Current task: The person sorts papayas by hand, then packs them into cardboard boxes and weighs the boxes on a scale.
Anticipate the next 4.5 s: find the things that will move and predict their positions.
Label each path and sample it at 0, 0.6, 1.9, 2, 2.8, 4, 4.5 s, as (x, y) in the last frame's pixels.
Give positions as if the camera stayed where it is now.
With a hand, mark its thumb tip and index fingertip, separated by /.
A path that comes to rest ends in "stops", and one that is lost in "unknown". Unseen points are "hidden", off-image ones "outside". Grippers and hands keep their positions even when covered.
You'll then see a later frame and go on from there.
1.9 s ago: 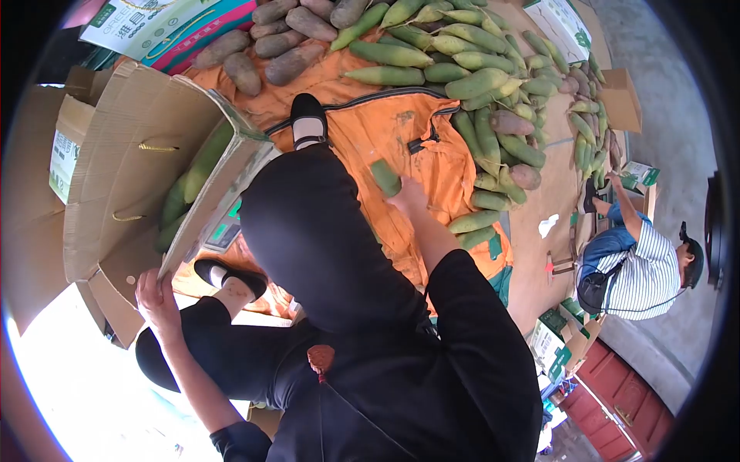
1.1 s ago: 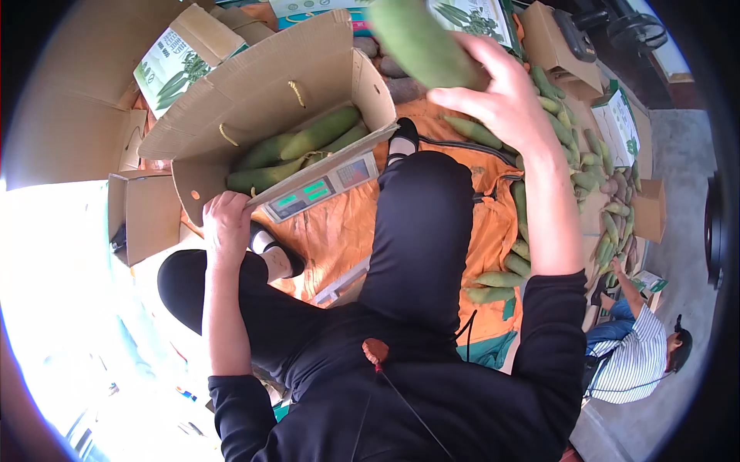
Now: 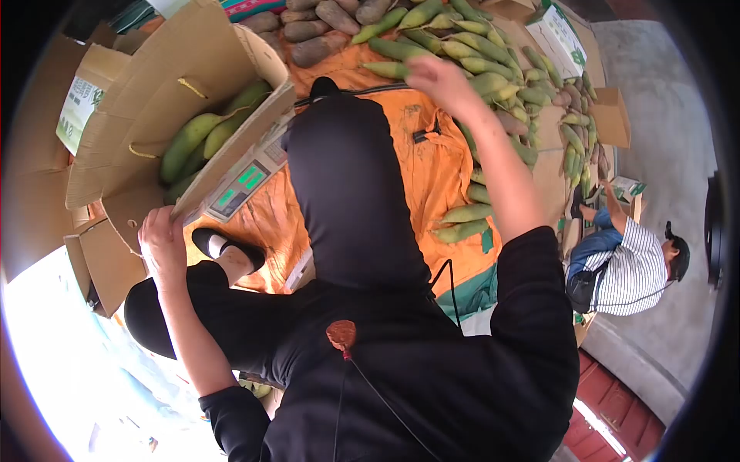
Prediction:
long green papaya with a thin tail: (467, 214) (470, 212) (460, 150) (451, 114) (158, 159) (210, 154) (210, 154)
left hand: (176, 218)/(171, 210) (177, 217)/(172, 211) (176, 219)/(172, 217) (177, 219)/(172, 218) (163, 220)/(154, 220) (156, 223)/(153, 219) (160, 232)/(154, 226)
right hand: (406, 83)/(406, 67) (431, 227)/(434, 219) (506, 144)/(504, 143) (507, 110)/(503, 110) (135, 34)/(134, 47) (433, 240)/(430, 230) (440, 223)/(439, 224)

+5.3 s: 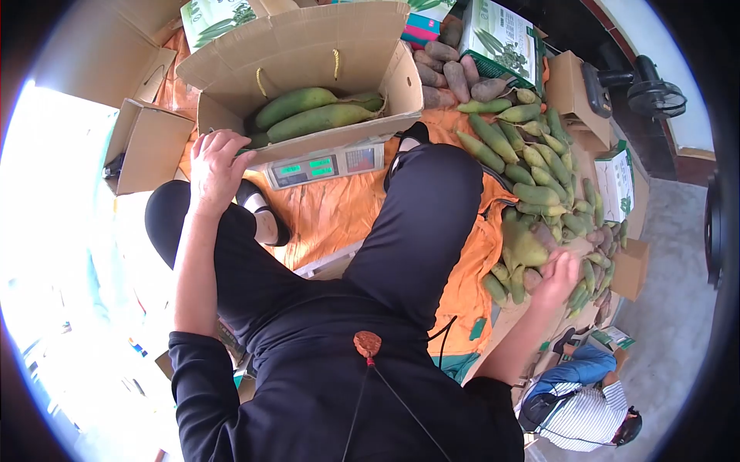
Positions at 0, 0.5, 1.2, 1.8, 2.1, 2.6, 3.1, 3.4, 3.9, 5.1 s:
yellow-green tapered papaya: (524, 245) (451, 62) (343, 99) stops
right hand: (567, 254)/(559, 253) (543, 10)/(519, 3) (487, 122)/(482, 110) (442, 265)/(437, 268) (444, 255)/(436, 257) (436, 252)/(424, 249) (436, 250)/(425, 244) (455, 232)/(447, 232) (482, 82)/(480, 79) (415, 82)/(412, 83)

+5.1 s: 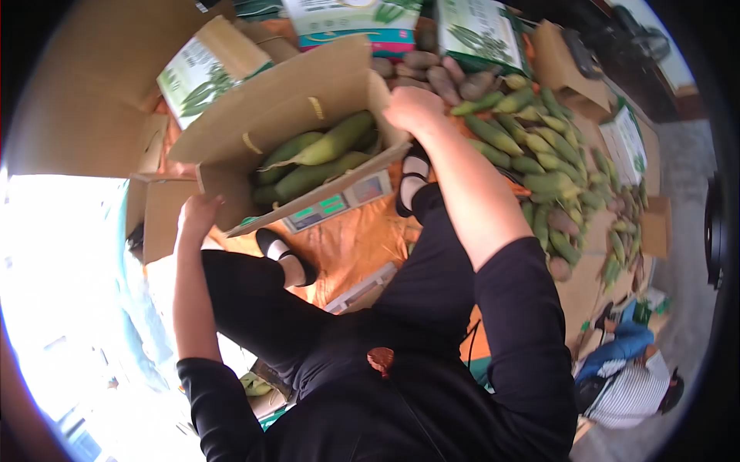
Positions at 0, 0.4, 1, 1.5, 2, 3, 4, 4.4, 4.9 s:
open cardboard carton with yellow rope handles: (295, 144) (292, 144) (219, 165) (159, 305) (214, 365) (225, 354) stops
green and white printed carton with rope handles: (210, 72) (210, 72) (210, 72) (210, 72) (210, 72) (210, 72) (212, 64) (199, 80) (224, 103)
left hand: (220, 198)/(212, 204) (219, 199)/(212, 203) (149, 230)/(149, 235) (154, 357)/(154, 353) (198, 389)/(201, 389) (135, 314)/(125, 308) (245, 61)/(254, 56) (173, 109)/(175, 108) (236, 147)/(232, 136)
right hand: (396, 111)/(394, 112) (388, 111)/(400, 107) (301, 103)/(316, 98) (176, 266)/(188, 253) (225, 347)/(233, 339) (282, 186)/(287, 181) (308, 193)/(312, 180) (307, 202)/(308, 183) (311, 205)/(311, 190)

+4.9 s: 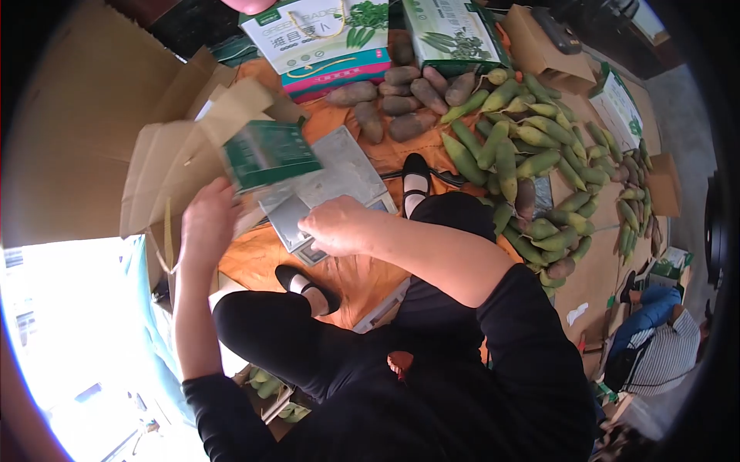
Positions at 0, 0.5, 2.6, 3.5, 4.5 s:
green and white printed carton with rope handles: (220, 167) (303, 158) (289, 179) stops
curved green papaya: hidden hidden (533, 229) (300, 178) (316, 192)
left hand: (240, 208)/(234, 198) (344, 185)/(343, 167) (281, 243)/(280, 235) (283, 244)/(280, 240) (284, 248)/(284, 246)
right hand: (319, 248)/(317, 233) (338, 248)/(329, 238) (547, 225)/(545, 220) (266, 153)/(273, 158) (303, 187)/(308, 187)

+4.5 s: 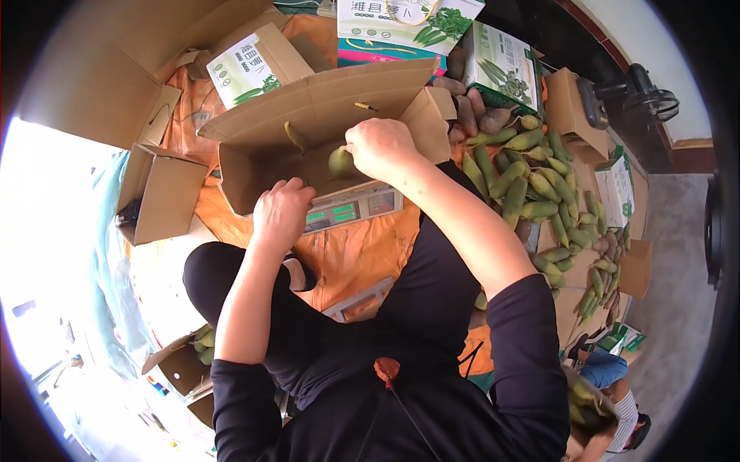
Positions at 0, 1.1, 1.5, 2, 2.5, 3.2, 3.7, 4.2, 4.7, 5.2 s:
curved green papaya: (342, 162) (324, 166) hidden hidden hidden (362, 167) stops
large green oblong papaya: hidden (529, 231) (529, 231) (529, 231) (513, 227) (506, 232) (507, 226) (526, 157) (302, 156) (358, 149)
right hand: (356, 148)/(359, 150) (357, 143)/(359, 145) (493, 175)/(493, 169) (504, 220)/(503, 218) (527, 243)/(535, 229) (521, 253)/(531, 237) (520, 248)/(531, 231) (561, 198)/(577, 168) (333, 157)/(328, 134) (476, 189)/(477, 178)

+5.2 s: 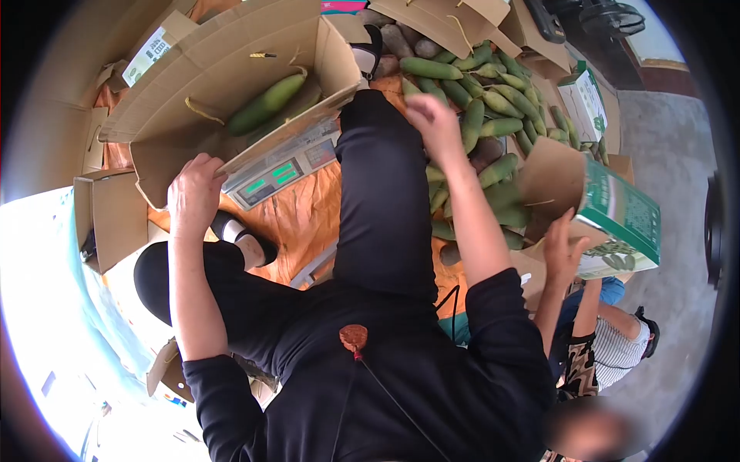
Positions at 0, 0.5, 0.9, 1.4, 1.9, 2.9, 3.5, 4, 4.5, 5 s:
green oblong papaya: hidden (437, 171) (438, 171) (449, 169) (335, 51) (238, 131) (238, 131) (238, 131) (238, 131) hidden
pale green papaya with a thin tail: hidden hidden hidden hidden hidden (465, 181) (460, 186) (450, 169) (355, 3) (249, 122)
right hand: (409, 112)/(408, 100) (414, 203)/(426, 184) (407, 190)/(414, 180) (444, 184)/(455, 169) (359, 88)/(364, 37) (440, 198)/(447, 183) (444, 229)/(447, 210) (442, 172)/(452, 152) outside (257, 74)/(239, 49)

